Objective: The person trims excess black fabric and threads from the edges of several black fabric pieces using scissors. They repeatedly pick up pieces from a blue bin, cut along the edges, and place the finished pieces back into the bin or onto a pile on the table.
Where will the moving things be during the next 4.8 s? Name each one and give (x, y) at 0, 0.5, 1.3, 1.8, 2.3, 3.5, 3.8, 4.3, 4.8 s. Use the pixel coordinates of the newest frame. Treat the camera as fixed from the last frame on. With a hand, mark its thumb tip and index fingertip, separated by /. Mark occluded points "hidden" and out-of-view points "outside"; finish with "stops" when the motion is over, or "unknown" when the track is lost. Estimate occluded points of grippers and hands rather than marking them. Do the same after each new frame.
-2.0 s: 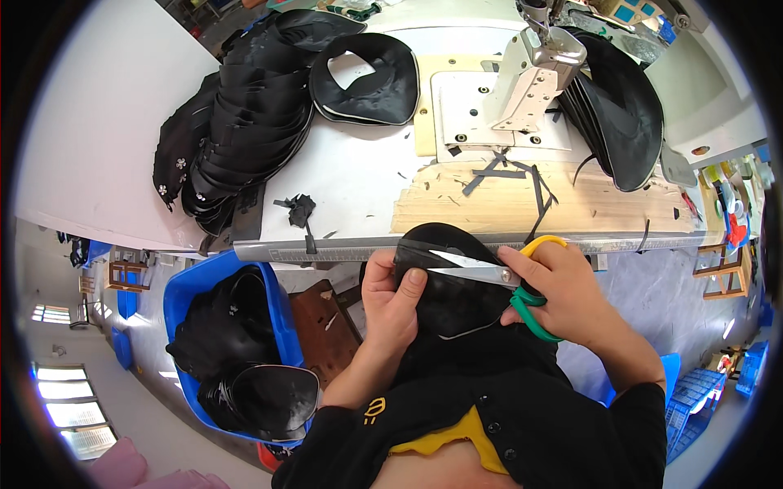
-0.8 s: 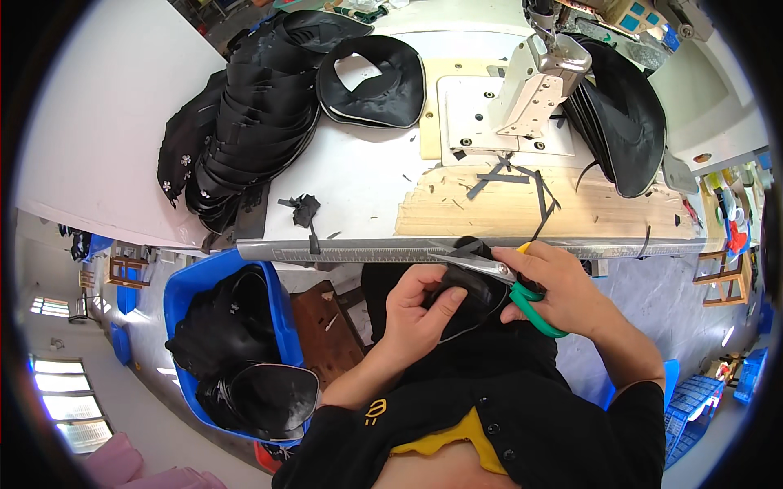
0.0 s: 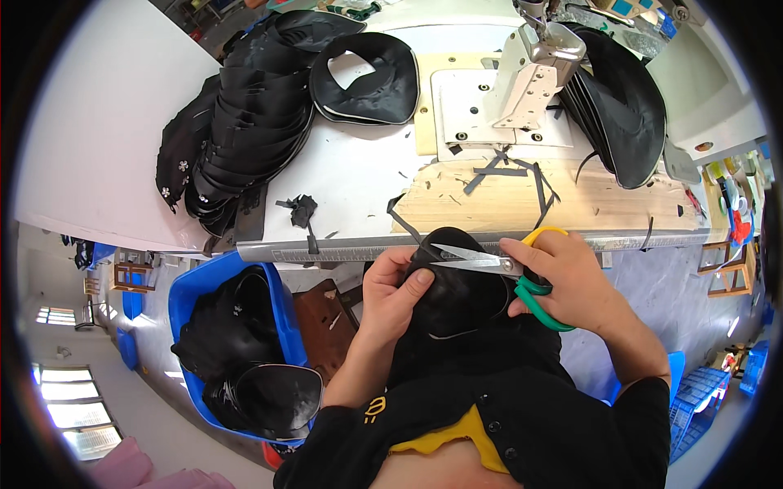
green and yellow scissors: (511, 267) (511, 268) (494, 276) (514, 248) (529, 222) (390, 224) (388, 229) (415, 220) (503, 180)
black fabric shoe upper: (455, 289) (456, 287) (433, 283) (414, 257) (442, 262) (294, 394) (284, 411) (292, 413) hidden
left hand: (428, 273)/(425, 255) (435, 274)/(435, 256) (385, 250)/(385, 240) (304, 232)/(333, 201) (378, 239)/(359, 232) (248, 386)/(224, 382) (238, 416)/(216, 403) (255, 400)/(230, 390) (388, 137)/(375, 107)
right hand: (513, 309)/(510, 244) (510, 311)/(509, 248) (488, 316)/(490, 257) (495, 275)/(512, 205) (508, 251)/(510, 196) (382, 245)/(365, 215) (387, 249)/(365, 218) (421, 246)/(394, 210) (498, 203)/(476, 166)

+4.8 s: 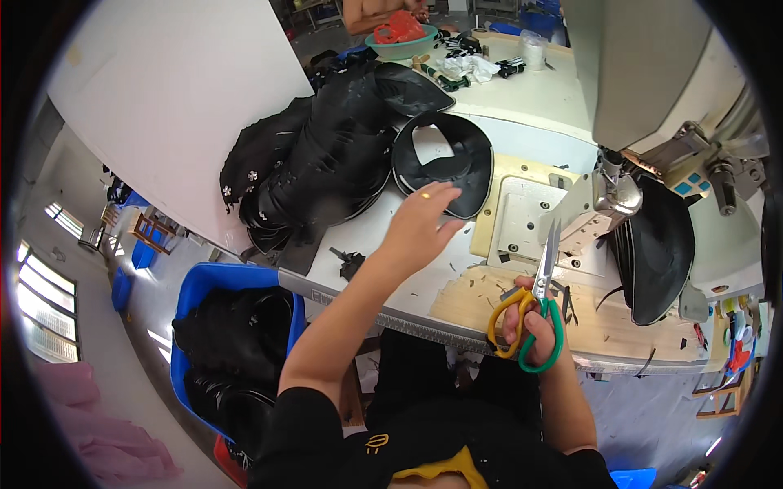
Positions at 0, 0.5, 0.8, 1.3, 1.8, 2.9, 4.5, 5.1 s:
green and yellow scissors: (538, 297) (533, 297) (532, 299) (523, 295) (521, 287) (536, 293) (521, 258) (500, 288)
black fabric shoe upper: (448, 165) (447, 162) (446, 160) (459, 166) (452, 258) (457, 229) (481, 304) (466, 319)
left hand: (454, 227)/(451, 197) (470, 212)/(477, 195) (475, 206)/(484, 191) (452, 172)/(459, 159) (452, 216)/(453, 185) (458, 133)/(447, 138) (490, 288)/(491, 272) (480, 304)/(483, 300)
right hand: (528, 317)/(520, 278) (522, 317)/(515, 279) (520, 316)/(514, 279) (513, 312)/(506, 278) (509, 301)/(507, 270) (522, 306)/(519, 269) (504, 282)/(517, 223) (489, 315)/(495, 263)

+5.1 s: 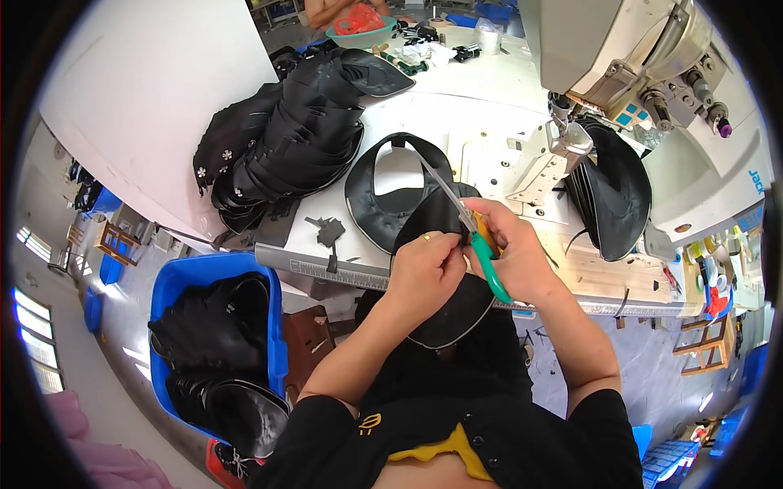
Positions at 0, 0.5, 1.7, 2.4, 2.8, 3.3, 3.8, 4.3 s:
green and yellow scissors: (472, 230) (495, 204) (512, 254) (503, 253) (504, 252) (503, 263) (524, 281) (525, 307)
black fabric shoe upper: (443, 269) (444, 276) (447, 278) (438, 268) (438, 268) (438, 268) (457, 290) (465, 305)
left hand: (455, 249)/(458, 244) (450, 250)/(462, 247) (456, 245)/(461, 251) (381, 203)/(383, 196) (319, 243)/(318, 238) (428, 178)/(425, 156) (425, 243)/(422, 245) (457, 298)/(448, 266)
right hand: (465, 257)/(464, 207) (480, 231)/(481, 183) (514, 271)/(513, 235) (494, 270)/(507, 236) (492, 270)/(507, 235) (494, 282)/(510, 246) (513, 306)/(526, 264) (524, 333)/(530, 288)

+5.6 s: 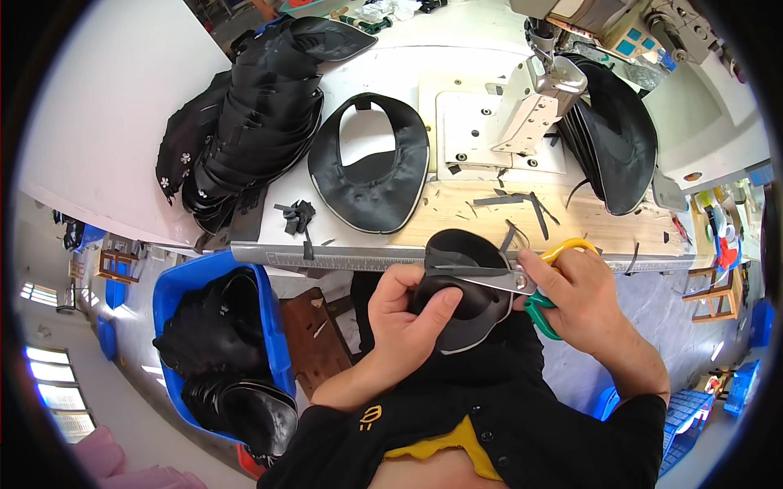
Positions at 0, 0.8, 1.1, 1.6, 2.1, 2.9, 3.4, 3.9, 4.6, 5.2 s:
green and yellow scissors: (520, 282) (520, 274) (527, 272) (517, 286) (520, 282) (515, 276) (516, 276) (545, 254) (535, 249) (538, 285)
black fabric shoe upper: (467, 293) (466, 295) (455, 290) (453, 294) (460, 293) (462, 291) (453, 288) (460, 287) (417, 267) (424, 295)
left hand: (456, 295)/(441, 282) (450, 288)/(438, 275) (404, 269)/(399, 248) (421, 277)/(413, 257) (452, 293)/(443, 279) (446, 282)/(440, 267) (422, 263)/(412, 243) (408, 258)/(411, 235) (350, 259)/(318, 239) (342, 242)/(336, 234)
right hand: (525, 302)/(523, 256) (519, 307)/(524, 248) (521, 323)/(524, 254) (515, 325)/(515, 264) (518, 329)/(518, 259) (513, 316)/(516, 254) (513, 313)/(518, 253) (521, 293)/(542, 228) (509, 286)/(514, 227) (506, 316)/(509, 257)

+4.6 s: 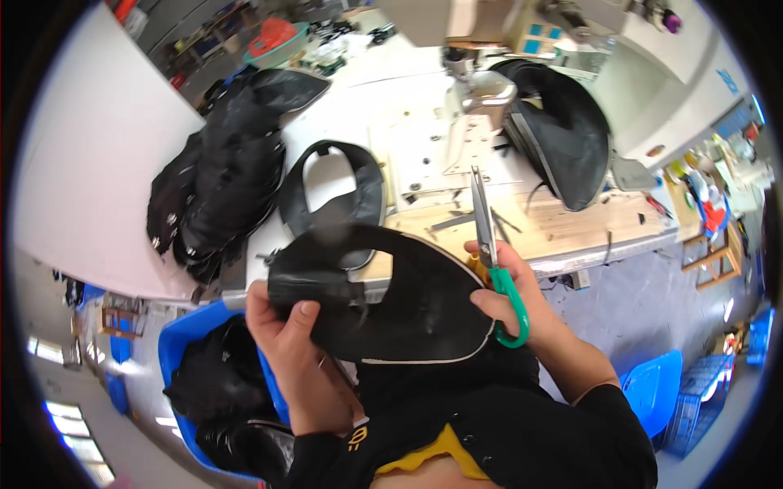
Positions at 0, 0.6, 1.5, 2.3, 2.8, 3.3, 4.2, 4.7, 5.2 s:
green and yellow scissors: (492, 263) (496, 297) (275, 401) (326, 348) (334, 340) (340, 335) (343, 350) (340, 347) (362, 325)
black fabric shoe upper: (389, 296) (384, 325) (218, 457) (258, 455) (264, 474) (261, 456) (252, 470) (256, 473) (240, 446)
left hand: (316, 298)/(288, 284) (318, 282)/(311, 275) (209, 437)/(203, 435) (245, 451)/(234, 445) (239, 473)/(233, 463) (253, 450)/(228, 445) (247, 455)/(249, 444) (255, 451)/(249, 446) (220, 416)/(224, 422)
right hand: (472, 302)/(468, 245) (471, 330)/(464, 276) (289, 432)/(267, 408) (328, 372)/(316, 345) (336, 365)/(324, 339) (342, 362)/(332, 332) (346, 375)/(335, 349) (342, 372)/(333, 345) (365, 355)/(348, 323)

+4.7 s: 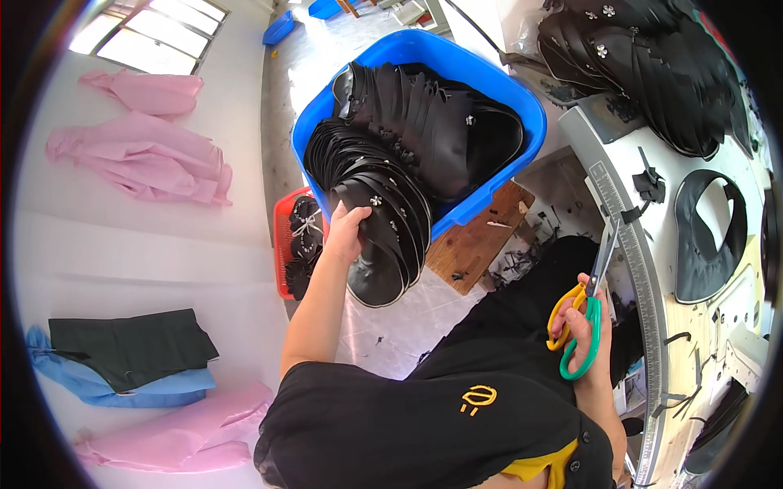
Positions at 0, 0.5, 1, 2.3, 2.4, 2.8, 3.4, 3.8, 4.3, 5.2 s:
green and yellow scissors: (590, 293) (628, 322) (707, 379) (705, 344) (709, 345) (710, 350) (705, 376) (711, 347) (703, 374) (701, 418)
black fabric shoe upper: (372, 251) (453, 257) stops
black fabric shoe upper: (710, 238) (710, 238) (703, 242) (660, 341) (654, 341) (663, 358) (669, 371) (667, 366) (660, 368) (659, 375)
left hand: (367, 202)/(366, 190) (399, 150)/(391, 157) (732, 206)/(747, 187) (719, 297)/(724, 277) (697, 339)/(718, 320) (683, 355)/(695, 357) (703, 352)/(695, 355) (710, 321)/(703, 322) (701, 349)/(695, 354) (702, 354)/(702, 351)
right hand: (568, 310)/(581, 276) (603, 339)/(623, 300) (697, 384)/(711, 355) (690, 344)/(720, 329) (692, 348)/(721, 332) (694, 352)/(723, 336) (694, 363)/(718, 365) (692, 340)/(721, 341) (695, 356)/(712, 361) (684, 437)/(712, 413)

